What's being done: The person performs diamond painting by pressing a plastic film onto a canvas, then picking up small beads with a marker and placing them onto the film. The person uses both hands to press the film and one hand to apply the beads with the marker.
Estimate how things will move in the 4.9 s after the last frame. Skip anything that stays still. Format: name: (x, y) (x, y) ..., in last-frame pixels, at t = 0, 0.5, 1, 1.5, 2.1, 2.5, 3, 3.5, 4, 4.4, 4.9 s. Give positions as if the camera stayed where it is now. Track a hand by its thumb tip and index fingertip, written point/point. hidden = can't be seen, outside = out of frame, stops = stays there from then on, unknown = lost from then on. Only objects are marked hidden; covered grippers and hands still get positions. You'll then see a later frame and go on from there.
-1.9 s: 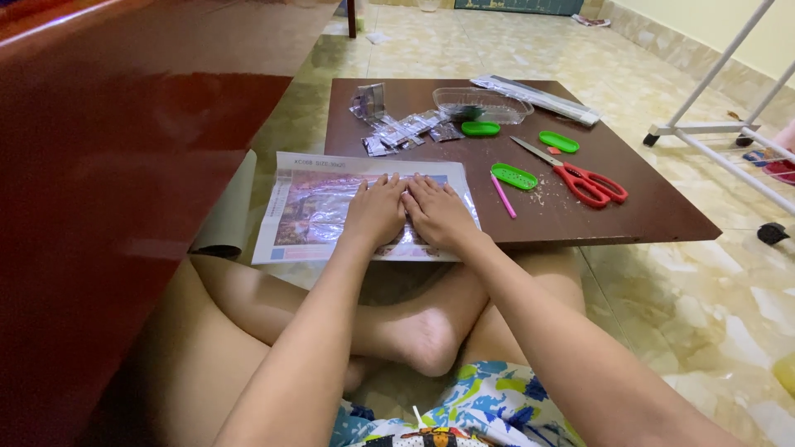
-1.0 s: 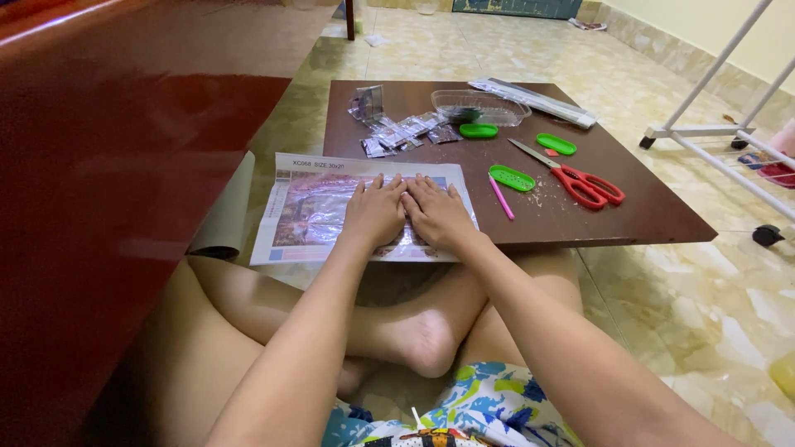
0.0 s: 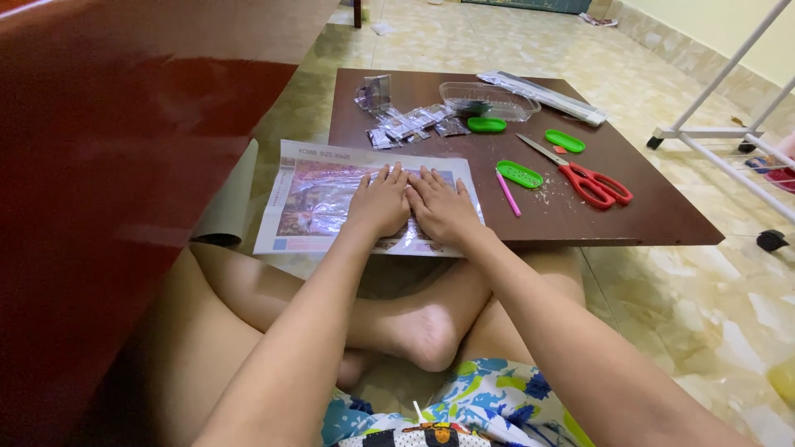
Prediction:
diamond painting canvas: (371, 200) (371, 200) (376, 201) (378, 197) (408, 198) stops
clear plastic cover film: (371, 185) (371, 184) (376, 189) (379, 183) (403, 183) stops
left hand: (402, 192)/(405, 174) (407, 193)/(394, 173) (375, 181)/(348, 162) (368, 193)/(351, 174) (392, 205)/(383, 181) (392, 206)/(383, 181) (391, 206)/(381, 181) (399, 202)/(381, 184) stops
right hand: (408, 186)/(411, 176) (406, 188)/(415, 178) (405, 188)/(418, 176) (411, 191)/(421, 173) (388, 193)/(389, 180) (389, 192)/(390, 180) (388, 193)/(388, 179) (411, 183)/(414, 171) (421, 182)/(423, 167) stops

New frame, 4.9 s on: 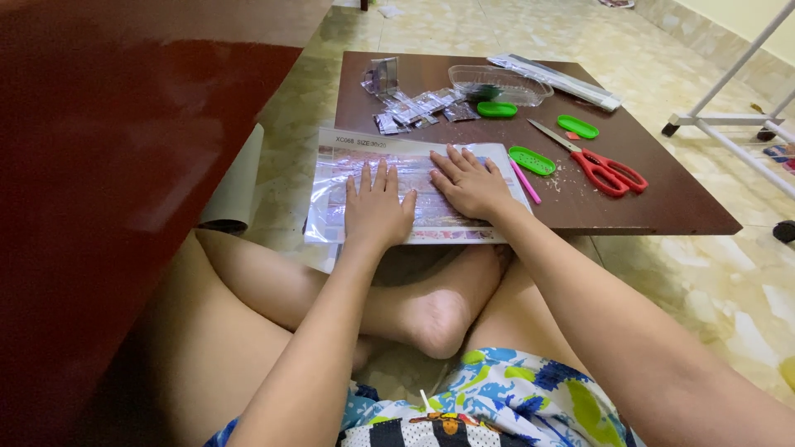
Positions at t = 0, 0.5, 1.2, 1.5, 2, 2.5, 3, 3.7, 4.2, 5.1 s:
pink applicator pen: (525, 181) (525, 181) (525, 181) (525, 181) (525, 181) (525, 181) (523, 177) (530, 172) (481, 130) (464, 137)
left hand: (411, 190)/(390, 173) (410, 190)/(390, 173) (410, 190)/(391, 173) (410, 190)/(390, 172) (410, 191)/(389, 172) (433, 180)/(433, 156) (451, 181)/(432, 159) unknown

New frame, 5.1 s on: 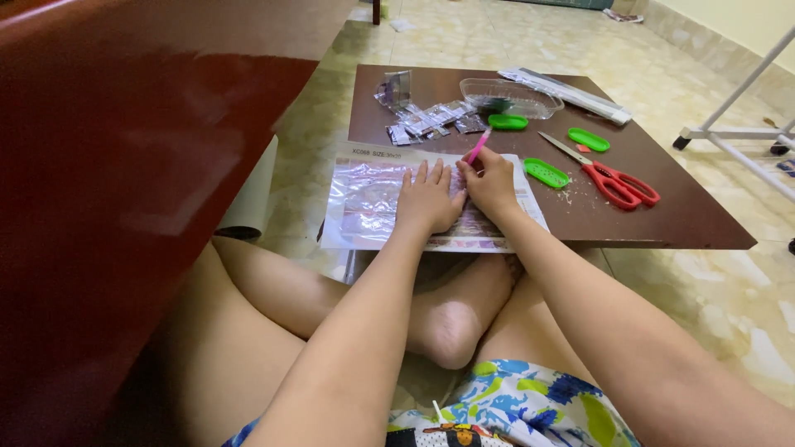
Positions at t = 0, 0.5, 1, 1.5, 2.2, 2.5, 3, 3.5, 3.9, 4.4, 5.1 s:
pink applicator pen: (477, 148) (482, 148) (481, 139) (493, 146) (501, 146) (499, 153) (486, 150) (486, 149) (486, 149) (484, 150) (477, 156)
right hand: (461, 164)/(465, 161) (466, 166)/(470, 163) (466, 167)/(472, 153) (478, 165)/(483, 149) (489, 145)/(493, 155) (491, 158)/(494, 160) (473, 156)/(475, 162) (473, 159)/(476, 162) (473, 159)/(476, 163) (472, 155)/(472, 162) (465, 159)/(466, 169)

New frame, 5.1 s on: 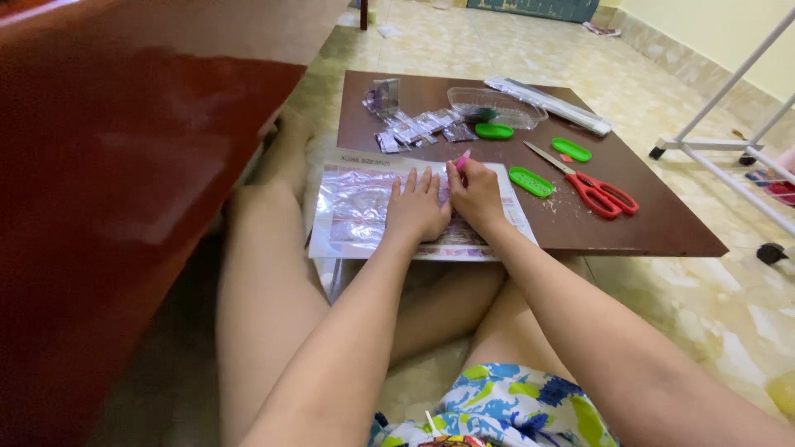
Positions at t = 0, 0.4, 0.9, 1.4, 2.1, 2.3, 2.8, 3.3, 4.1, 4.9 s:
diamond painting canvas: (421, 206) (421, 206) (421, 206) (421, 206) (421, 206) (421, 206) (421, 206) (421, 206) (407, 237) (425, 231)
clear plastic cover film: (415, 191) (415, 191) (415, 191) (415, 191) (415, 191) (415, 191) (398, 205) (410, 207) (410, 199) (419, 167)
pink applicator pen: (462, 163) (464, 163) (462, 156) (464, 136) (478, 155) (500, 153) (553, 157) (558, 160) (535, 151) (470, 161)
green tray with beads: (530, 183) (530, 183) (530, 183) (530, 183) (530, 183) (530, 183) (530, 183) (516, 184) (501, 171) (443, 193)
left hand: (448, 201)/(435, 179) (449, 203)/(432, 178) (448, 191)/(425, 167) (453, 173)/(424, 144) (449, 193)/(419, 166) (450, 190)/(418, 164) (447, 181)/(424, 135) (436, 185)/(436, 181) (438, 198)/(432, 201) (371, 153)/(332, 132)
right hand: (450, 166)/(452, 175) (452, 166)/(455, 174) (448, 158)/(449, 165) (452, 139)/(449, 139) (462, 153)/(454, 157) (479, 150)/(474, 153) (542, 165)/(546, 138) (517, 187)/(546, 156) (499, 178)/(515, 156) (449, 197)/(449, 174)

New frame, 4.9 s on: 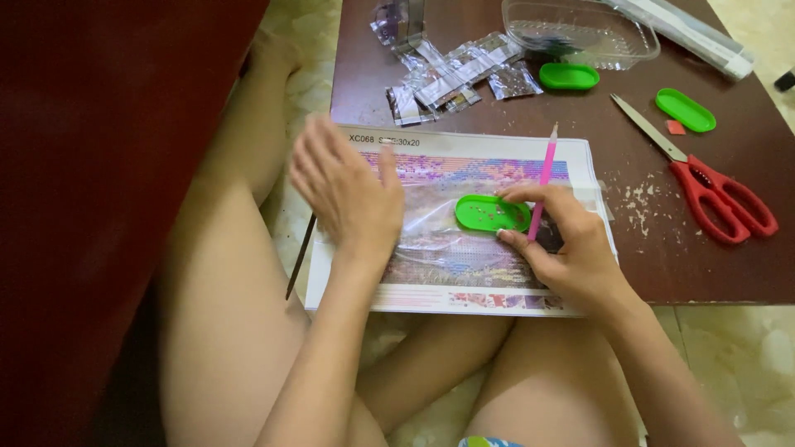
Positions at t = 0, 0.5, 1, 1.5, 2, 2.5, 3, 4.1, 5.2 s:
diamond painting canvas: (457, 222) (466, 218) (466, 213) (462, 219) (492, 212) stops
clear plastic cover film: (457, 220) (457, 220) (457, 220) (457, 220) (491, 214) (500, 213) stops
pink applicator pen: (544, 181) (541, 184) (499, 160) (472, 174) (507, 171) (549, 168) (511, 173) (511, 168) (444, 154)
green tray with beads: (492, 214) (489, 214) (436, 201) (410, 209) (442, 206) (421, 213) stops
left hand: (386, 146)/(327, 114) (338, 132)/(341, 144) (325, 130)/(339, 140) (379, 184)/(359, 152) (411, 199)/(380, 135) (402, 199)/(384, 136) (405, 198)/(383, 136) (414, 178)/(387, 140) (367, 129)/(376, 141)
right hand: (501, 233)/(506, 200) (500, 236)/(505, 202) (460, 219)/(459, 186) (436, 227)/(435, 199) (474, 221)/(472, 190) (537, 170)/(527, 139) (480, 167)/(486, 179) (479, 166)/(481, 178) (411, 146)/(411, 148)

